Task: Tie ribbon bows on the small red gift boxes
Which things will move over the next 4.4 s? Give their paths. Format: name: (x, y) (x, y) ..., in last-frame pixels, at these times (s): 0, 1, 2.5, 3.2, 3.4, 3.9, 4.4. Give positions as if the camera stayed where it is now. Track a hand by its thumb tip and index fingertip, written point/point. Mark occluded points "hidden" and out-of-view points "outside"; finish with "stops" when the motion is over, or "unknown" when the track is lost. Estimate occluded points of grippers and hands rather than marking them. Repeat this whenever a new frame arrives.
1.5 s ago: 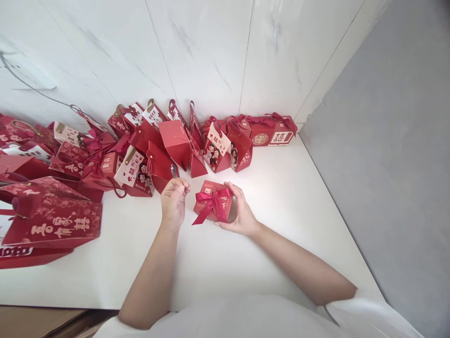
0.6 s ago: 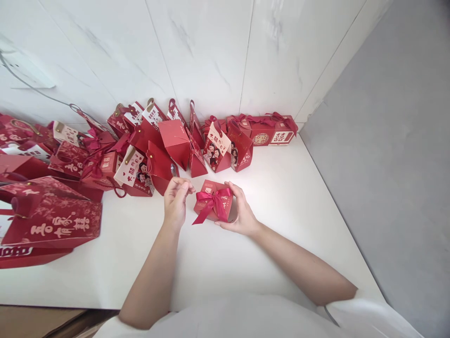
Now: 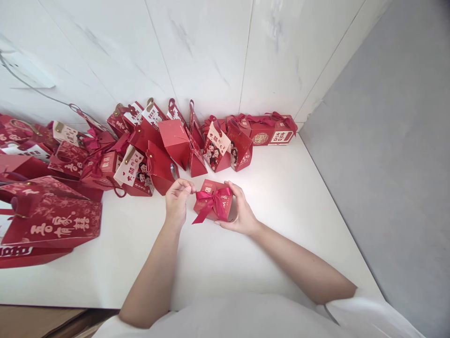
small red gift box with ribbon bow: hidden (214, 201) (214, 200) (214, 201) (215, 200) (224, 190) (215, 200)
left hand: (191, 187)/(189, 189) (193, 184)/(193, 185) (189, 181)/(193, 185) (189, 184)/(190, 188) (190, 184)/(190, 189) (197, 187)/(202, 180) (212, 201)/(205, 172)

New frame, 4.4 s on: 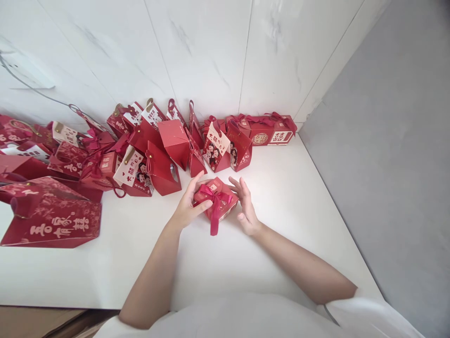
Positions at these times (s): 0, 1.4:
small red gift box with ribbon bow: (215, 200) (212, 191)
left hand: (212, 201)/(204, 172) (204, 212)/(194, 172)
right hand: (239, 216)/(242, 179) (224, 205)/(233, 178)

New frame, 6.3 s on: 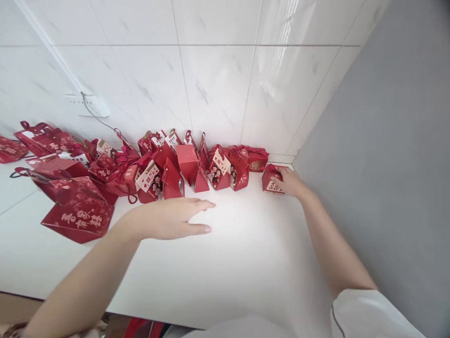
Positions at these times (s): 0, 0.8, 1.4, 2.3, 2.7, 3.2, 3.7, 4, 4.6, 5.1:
small red gift box with ribbon and white label: (274, 179) (221, 213) (222, 213) (222, 206) (222, 201) (222, 201) (224, 201) (225, 207) (227, 218) (223, 220)
left hand: (206, 230)/(213, 208) (210, 206)/(221, 200) (218, 218)/(214, 192) (217, 211)/(215, 191) (222, 217)/(210, 189) (223, 216)/(212, 189) (223, 213)/(212, 186) (221, 213)/(214, 188) (226, 206)/(229, 204) (224, 213)/(223, 211)
right hand: (272, 177)/(274, 169) (238, 201)/(229, 198) (236, 209)/(235, 191) (236, 204)/(235, 188) (238, 201)/(233, 189) (237, 202)/(232, 192) (243, 201)/(239, 192) (238, 205)/(235, 202) (235, 197)/(231, 199) (238, 185)/(233, 188)

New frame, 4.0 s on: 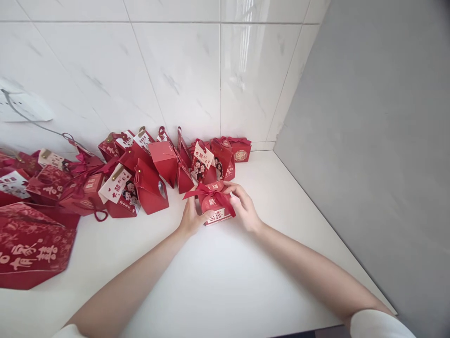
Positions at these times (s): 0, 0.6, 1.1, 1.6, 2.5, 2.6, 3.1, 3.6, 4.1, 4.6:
small red gift box with ribbon and white label: (215, 203) (219, 213) (214, 217) stops
left hand: (212, 210)/(200, 186) (215, 201)/(219, 198) (215, 209)/(213, 208) (206, 202)/(208, 202) (211, 197)/(208, 208) (211, 195)/(208, 209) (209, 206)/(206, 207) (200, 208)/(198, 209) (194, 204)/(198, 205) (212, 208)/(208, 209)
right hand: (228, 197)/(225, 195) (224, 187)/(220, 191) (225, 176)/(220, 180) (229, 225)/(218, 224) (230, 208)/(233, 215) (228, 205)/(234, 213) (223, 196)/(237, 206) (228, 203)/(230, 211) (228, 202)/(225, 209) (227, 216)/(222, 219)

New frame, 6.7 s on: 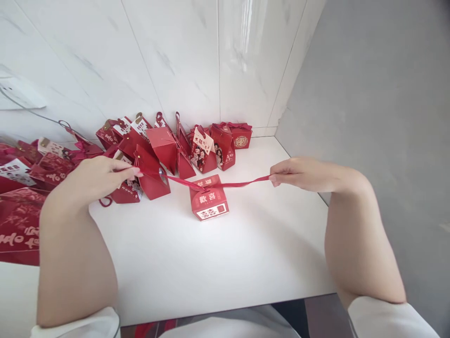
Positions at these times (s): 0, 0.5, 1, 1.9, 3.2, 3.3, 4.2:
small red gift box with ribbon and white label: (209, 199) (207, 205) (212, 205) (210, 208) (214, 211) (214, 210) (220, 221)
left hand: (144, 174)/(137, 180) (133, 188)/(126, 196) unknown
right hand: (274, 181)/(286, 189) (285, 182)/(294, 192) (278, 192)/(278, 195) (229, 195)/(228, 196) (229, 199)/(241, 201) (230, 201)/(243, 202) (240, 209)/(248, 214)

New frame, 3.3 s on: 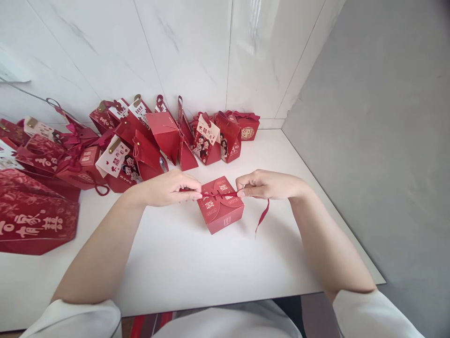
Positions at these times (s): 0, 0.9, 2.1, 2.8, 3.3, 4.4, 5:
small red gift box with ribbon and white label: (221, 205) (228, 217) (225, 203) (224, 206) (224, 206) (225, 207) (225, 200)
left hand: (203, 197)/(192, 205) (199, 202)/(194, 209) (217, 193)/(209, 205) (214, 199)/(204, 209) (215, 199)/(205, 208) (214, 202)/(201, 210) (207, 199)/(195, 206)
right hand: (239, 196)/(252, 198) (251, 205)/(258, 210) (254, 209)/(260, 209) (254, 201)/(257, 203) (241, 203)/(244, 203) (259, 190)/(260, 186) (256, 187)/(252, 190)

